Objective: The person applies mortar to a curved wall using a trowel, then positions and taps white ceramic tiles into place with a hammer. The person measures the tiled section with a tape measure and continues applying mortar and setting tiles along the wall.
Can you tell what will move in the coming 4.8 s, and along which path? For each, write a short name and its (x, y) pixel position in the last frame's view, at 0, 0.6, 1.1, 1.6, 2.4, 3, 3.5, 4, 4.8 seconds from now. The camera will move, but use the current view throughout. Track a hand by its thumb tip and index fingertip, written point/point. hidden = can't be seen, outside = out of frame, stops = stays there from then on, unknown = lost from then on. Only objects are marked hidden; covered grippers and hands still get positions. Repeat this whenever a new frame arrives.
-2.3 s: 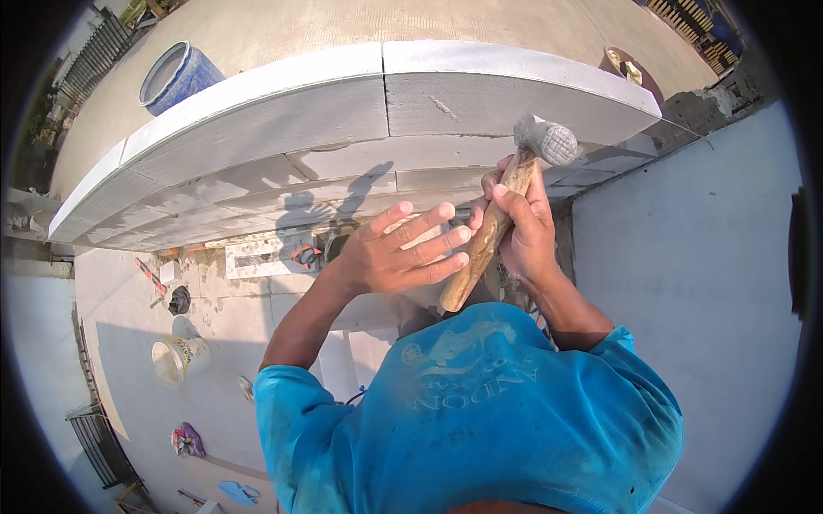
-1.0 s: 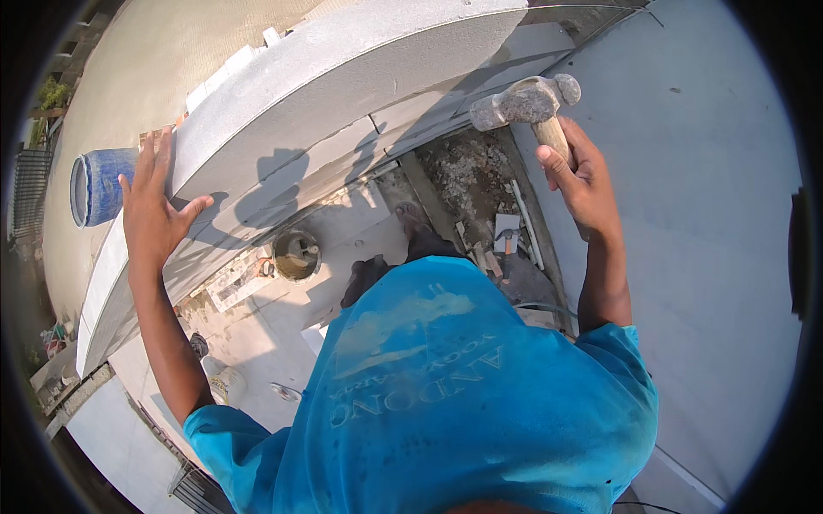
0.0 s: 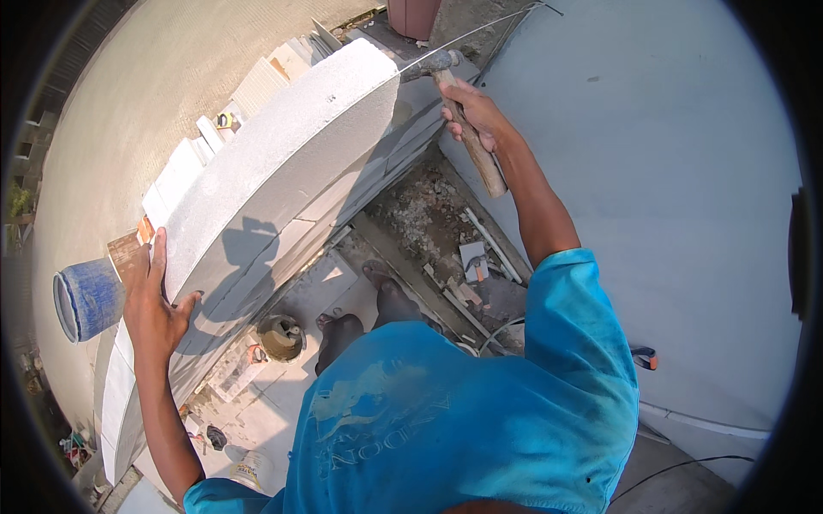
hammer with wooden handle: (460, 113) (473, 136) (467, 118) (471, 114) (146, 236) (195, 136) (266, 85) (268, 77) (462, 119)
left hand: (188, 302)/(161, 230) (189, 299)/(161, 230) (188, 294)/(162, 225) (187, 288)/(163, 222) (166, 320)/(130, 279) (167, 319)/(141, 293) (193, 280)/(169, 247) (190, 277)/(165, 245) (200, 276)/(180, 209)
right hand: (441, 85)/(434, 83) (459, 105)/(451, 106) (445, 81)/(435, 83) (445, 87)/(443, 85) (148, 251)/(128, 207) (175, 135)/(187, 74) (252, 135)/(241, 78) (279, 96)/(270, 42) (440, 84)/(432, 87)

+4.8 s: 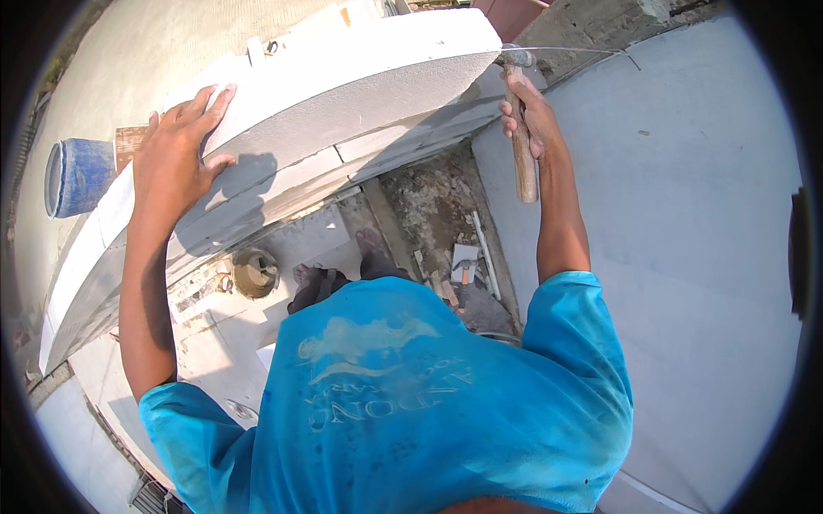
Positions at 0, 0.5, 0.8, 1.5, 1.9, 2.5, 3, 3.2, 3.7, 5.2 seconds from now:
hammer with wooden handle: (519, 118) (524, 130) (488, 184) (288, 303) (281, 375) (293, 375) stops
yellow and black tape measure: (303, 408) (303, 408) (303, 408) (303, 408) (303, 408) (303, 408) (303, 408) (312, 405) (316, 416) (246, 301)
left hand: (217, 165)/(232, 87) (238, 140)/(242, 82) (281, 245)/(279, 242) (350, 375)/(348, 371) (412, 339)/(409, 339) (393, 339)/(394, 337) (313, 405)/(301, 413) (325, 399)/(308, 402) (319, 409)/(319, 422) (242, 266)/(239, 258)
right hand: (514, 79)/(504, 80) (509, 97)/(513, 92) (468, 197)/(473, 184) (301, 301)/(296, 296) (283, 369)/(280, 364) (265, 315)/(264, 314) (344, 275)/(350, 264) (375, 267)/(384, 258) (395, 287)/(406, 280) (450, 142)/(449, 135)

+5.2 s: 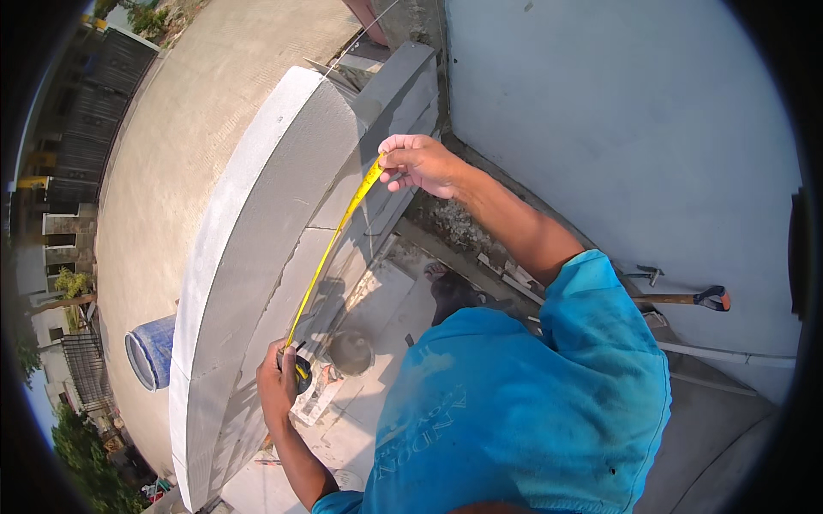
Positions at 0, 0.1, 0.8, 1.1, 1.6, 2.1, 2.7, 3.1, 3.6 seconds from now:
yellow and black tape measure: (297, 373) (277, 363) (272, 301) (272, 301) (272, 298) (272, 295) (274, 297) (376, 377) (411, 395)
left hand: (292, 349)/(290, 344) (269, 347)/(270, 344) (257, 274)/(257, 285) (255, 272)/(257, 277) (252, 271)/(252, 273) (253, 267)/(253, 269) (263, 273)/(263, 273) (386, 377)/(369, 344) (393, 399)/(399, 404)
right hand: (381, 162)/(379, 156) (428, 76)/(424, 72) (428, 17)/(424, 14) (427, 16)/(423, 13) (418, 16)/(416, 15) (424, 14)/(422, 12) (427, 12)/(423, 12) (438, 117)/(427, 111) (356, 368)/(351, 366)

